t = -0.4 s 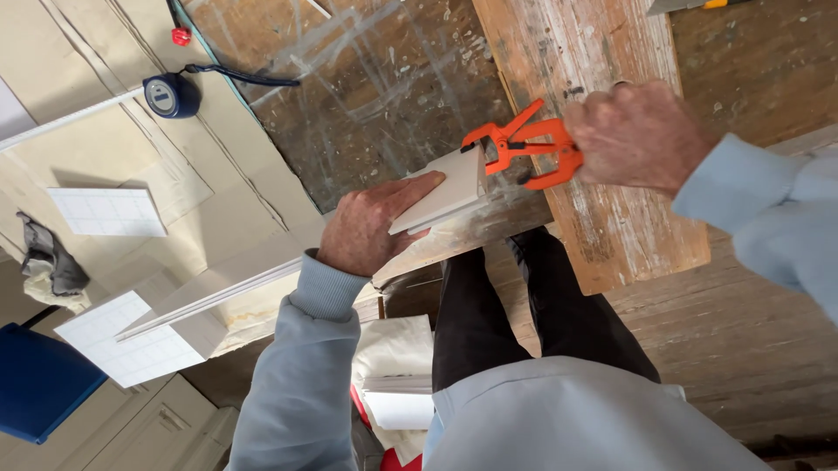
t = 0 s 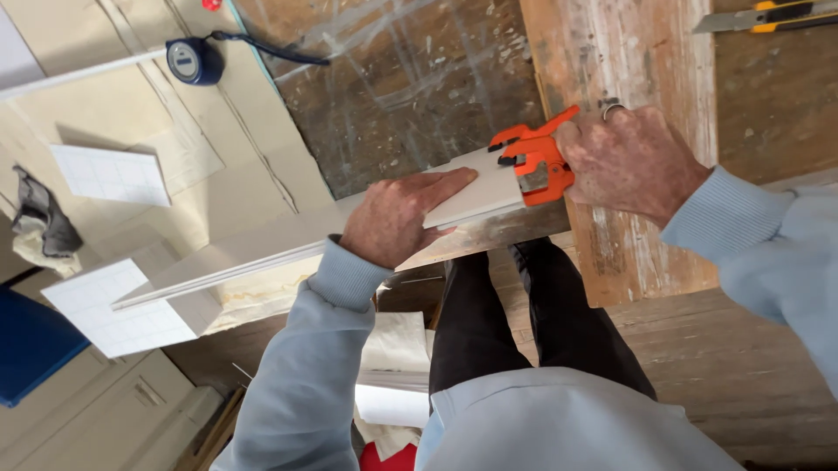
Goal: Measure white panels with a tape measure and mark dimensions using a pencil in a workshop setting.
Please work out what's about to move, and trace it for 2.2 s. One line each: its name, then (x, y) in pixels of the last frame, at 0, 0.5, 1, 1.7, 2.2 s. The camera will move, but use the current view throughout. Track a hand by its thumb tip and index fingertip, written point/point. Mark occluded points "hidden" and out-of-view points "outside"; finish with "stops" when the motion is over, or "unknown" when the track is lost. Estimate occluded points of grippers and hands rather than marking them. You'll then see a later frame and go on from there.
orange spring clamp: (545, 162) (539, 162) (528, 170) (549, 170) (549, 170)
left hand: (452, 234)/(469, 170) (451, 234)/(461, 167) (455, 233)/(467, 167) (360, 255)/(366, 209) (354, 258)/(363, 214)
right hand: (559, 185)/(596, 138) (561, 166)/(586, 147) (550, 191)/(556, 138) (747, 137)/(783, 75) (830, 25)/outside

